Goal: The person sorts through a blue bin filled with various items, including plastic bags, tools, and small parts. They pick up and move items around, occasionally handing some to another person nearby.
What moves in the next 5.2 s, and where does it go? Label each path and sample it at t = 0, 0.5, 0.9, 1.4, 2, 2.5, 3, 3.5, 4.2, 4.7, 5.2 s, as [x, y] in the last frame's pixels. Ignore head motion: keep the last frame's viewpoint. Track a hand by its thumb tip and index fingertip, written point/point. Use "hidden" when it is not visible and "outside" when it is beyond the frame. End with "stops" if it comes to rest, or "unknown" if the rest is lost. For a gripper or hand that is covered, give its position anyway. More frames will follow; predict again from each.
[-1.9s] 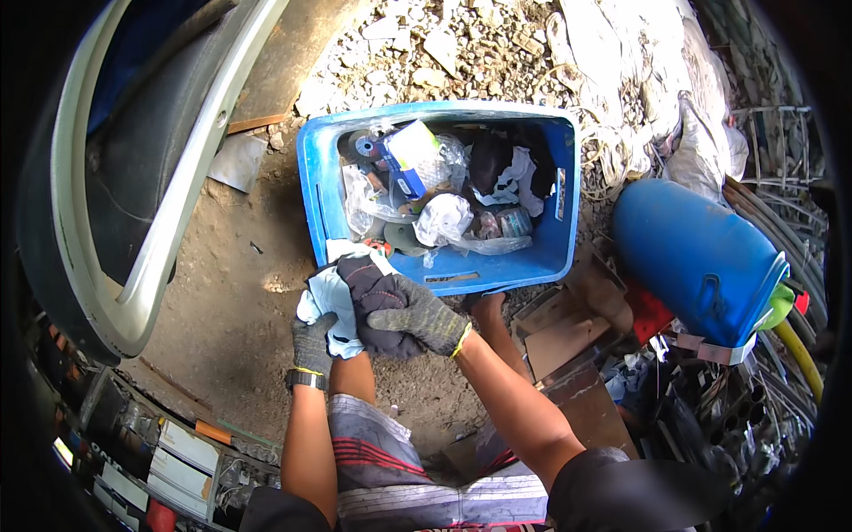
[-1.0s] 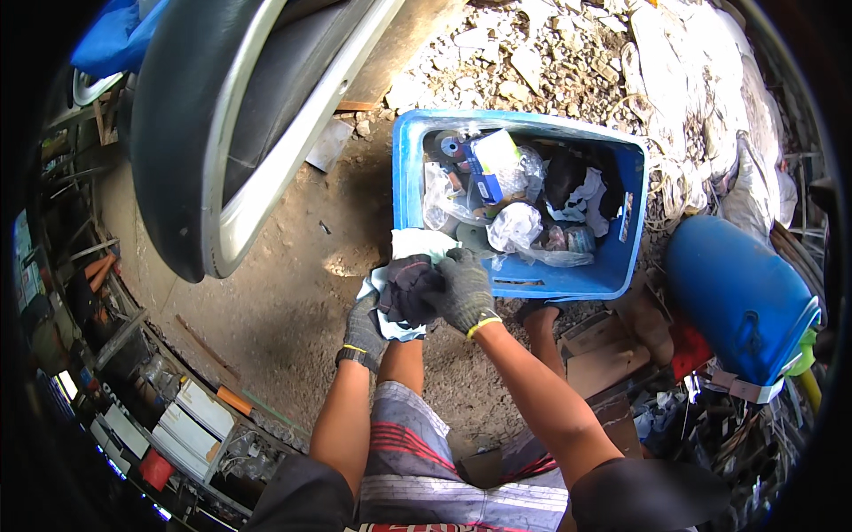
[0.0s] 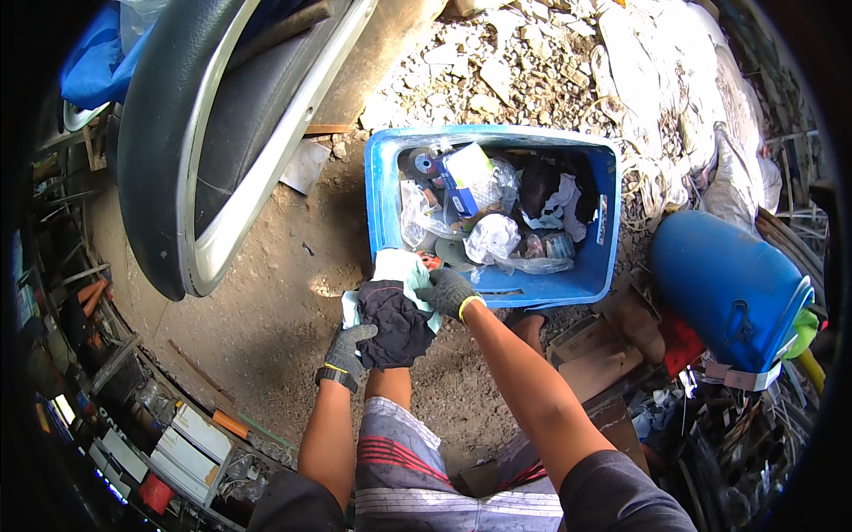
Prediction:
bundle of cloth rags: [390, 323] [380, 298] [389, 284] [464, 263] [466, 249] [428, 251] [446, 246] [438, 242] [414, 251] [432, 247] [436, 215]
black and mint rag: [538, 189] [538, 189] [538, 189] [545, 189] [471, 244] hidden hidden hidden hidden hidden hidden
white and dark rag: hidden hidden hidden hidden [542, 182] [531, 187] [573, 218] [428, 240] hidden hidden hidden
black and white rags: [574, 206] [574, 206] [574, 206] [574, 206] [574, 206] [574, 206] [574, 206] [574, 206] [544, 180] [597, 190] [442, 209]
left hand: [375, 329]/[372, 308] [333, 290]/[372, 275] [389, 307]/[359, 282] [461, 275]/[443, 255] [413, 256]/[435, 253] [415, 265]/[400, 243] [436, 258]/[420, 238] [415, 241]/[415, 222] [417, 258]/[405, 239] [442, 234]/[417, 209] [377, 242]/[396, 221]
right hand: [415, 295]/[427, 283] [390, 331]/[389, 324] [506, 215]/[517, 204] [539, 207]/[555, 208] [453, 308]/[452, 272] [543, 183]/[551, 156] [566, 228]/[587, 221] [439, 320]/[439, 288] [550, 171]/[558, 168] [589, 216]/[615, 197] [423, 295]/[426, 240]

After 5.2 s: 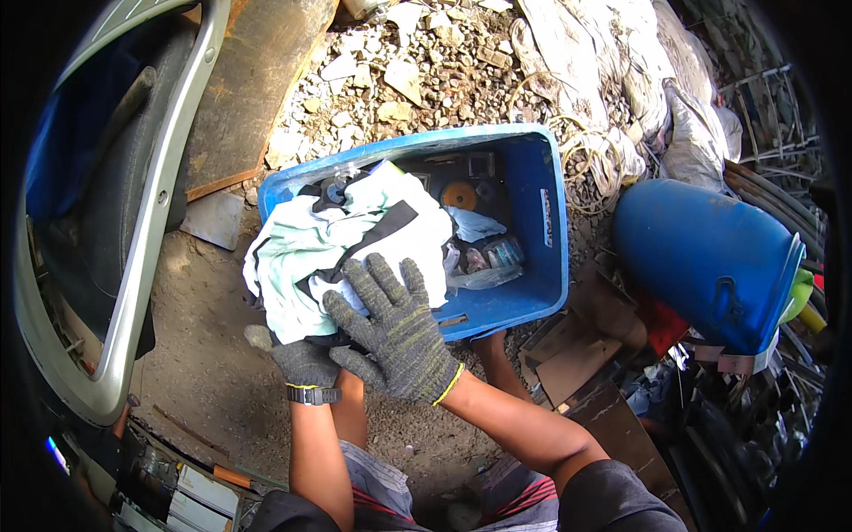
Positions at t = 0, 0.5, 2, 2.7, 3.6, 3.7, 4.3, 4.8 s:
bundle of cloth rags: [346, 259] [303, 289] [373, 289] outside outside outside outside outside
light blue rag: [474, 223] [474, 223] [501, 256] [452, 474] hidden hidden hidden hidden
left hand: [290, 301]/[311, 270] [286, 318]/[273, 302] [337, 314]/[335, 292] [382, 478]/[365, 441] outside outside outside outside
right hand: [343, 358]/[333, 297] [434, 251]/[425, 247] [469, 344]/[472, 309] outside outside outside outside outside

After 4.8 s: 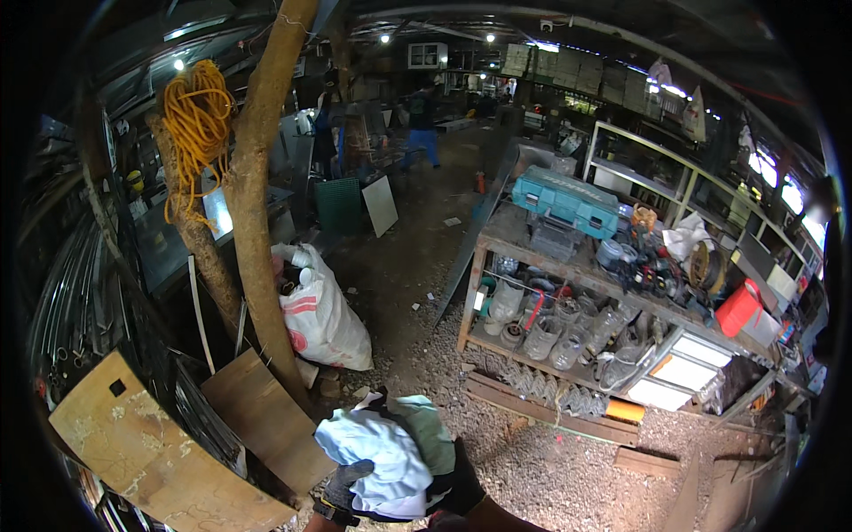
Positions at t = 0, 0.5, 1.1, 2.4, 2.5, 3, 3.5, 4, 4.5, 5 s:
bundle of cloth rags: [386, 455] [390, 309] [397, 195] [412, 145] [415, 145] [428, 157] [434, 181] [430, 217] [495, 284] [581, 314]
left hand: [367, 467]/[376, 443] [384, 327]/[371, 314] [395, 207]/[392, 203] [403, 147]/[407, 151] [405, 147]/[410, 149] [429, 158]/[432, 162] [439, 179]/[440, 186] [437, 215]/[436, 223] [490, 279]/[490, 288] [570, 313]/[574, 320]
right hand: [456, 444]/[415, 447] [429, 306]/[416, 304] [409, 197]/[409, 197] [441, 108]/[444, 107] [443, 104]/[446, 102] [441, 154]/[446, 155] [400, 207]/[399, 213] [393, 215]/[393, 218] [365, 340]/[365, 344] [580, 461]/[575, 463]

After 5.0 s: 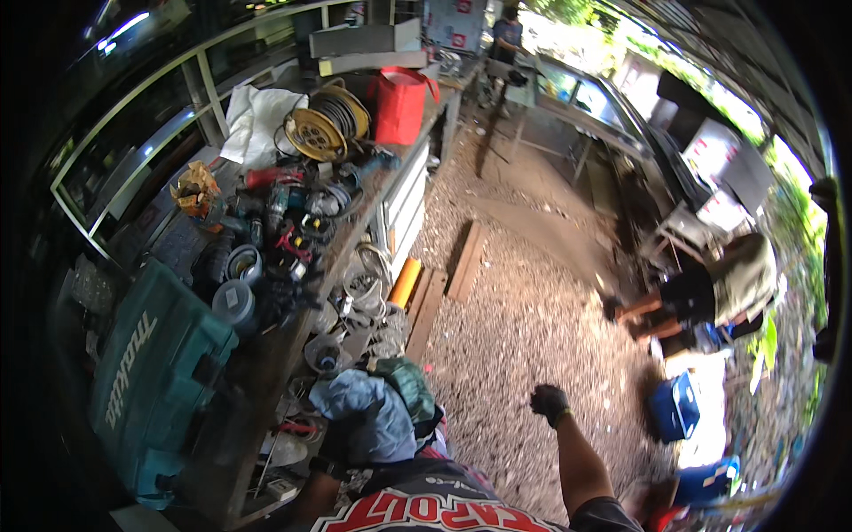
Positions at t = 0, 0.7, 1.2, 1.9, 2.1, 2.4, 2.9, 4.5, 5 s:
bundle of cloth rags: [375, 412] [429, 306] [453, 295] [453, 183] [445, 200] [451, 185] [446, 190] hidden hidden
white workbench drawer: [406, 193] [406, 193] [440, 197] [459, 201] [456, 190] [456, 188] [455, 184] [425, 177] hidden
left hand: [369, 425]/[374, 413] [418, 324]/[422, 323] [453, 319]/[452, 320] [457, 190]/[441, 190] [448, 206]/[433, 203] [452, 194]/[440, 197] [461, 196]/[443, 185] [454, 299]/[452, 297] [554, 297]/[551, 297]
right hand: [535, 387]/[534, 390] [439, 198]/[436, 206] [443, 206]/[433, 214] [463, 238]/[462, 236] [462, 219]/[459, 225] [462, 225]/[461, 228] [463, 218]/[459, 224] [623, 325]/[622, 328] [497, 490]/[498, 490]

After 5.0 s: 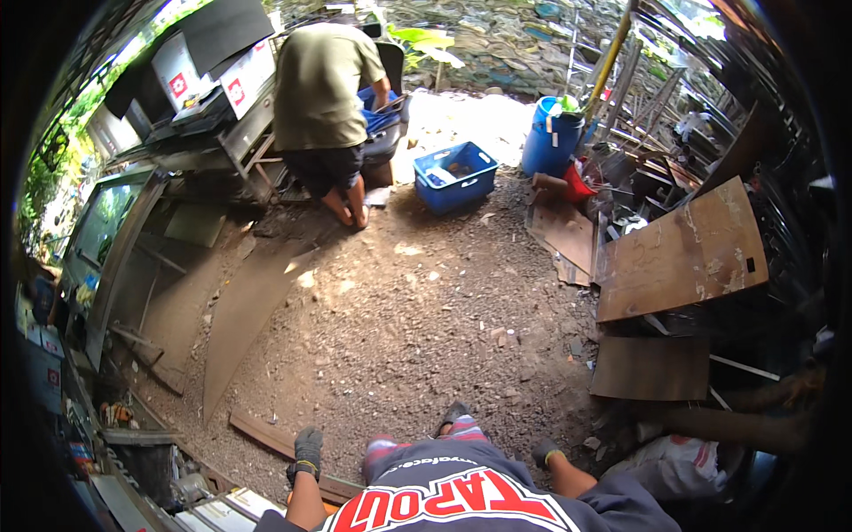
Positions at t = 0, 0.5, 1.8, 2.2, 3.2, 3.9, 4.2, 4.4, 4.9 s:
blue and green cardboard box: hidden [439, 179] [439, 179] [439, 179] [451, 199] [462, 211] [462, 212] stops
blue plastic bin: [455, 178] [455, 178] [455, 178] [453, 178] [467, 195] stops
clear bag of small parts: hidden hidden [478, 174] [478, 174] [492, 204] [492, 194] stops
left hand: [317, 434]/[316, 430] [390, 370]/[385, 370] [436, 190]/[421, 195] [429, 202]/[420, 202] [458, 199]/[439, 199] [452, 214]/[451, 211] [456, 221]/[453, 219] [461, 227]/[455, 223] [460, 234]/[451, 232]
right hand: [534, 458]/[533, 453] [538, 331]/[536, 329] [503, 179]/[498, 177] [480, 185]/[474, 184] [492, 204]/[493, 201] [489, 192]/[485, 192] [469, 202]/[463, 204] [467, 210]/[461, 213] [470, 215]/[464, 218]

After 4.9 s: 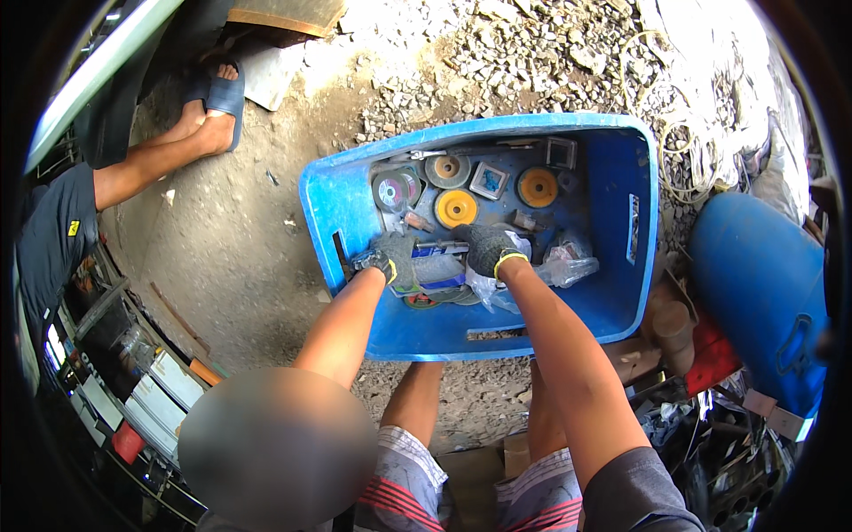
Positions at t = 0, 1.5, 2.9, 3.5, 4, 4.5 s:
blue and green cardboard box: [434, 267] outside hidden hidden hidden hidden
clear plastic bag: hidden outside hidden [143, 477] [147, 355] hidden
left hand: [407, 279]/[410, 239] [455, 505]/[455, 420] [331, 396]/[302, 333] unknown
right hand: [467, 254]/[456, 237] [482, 511]/[441, 490] unknown

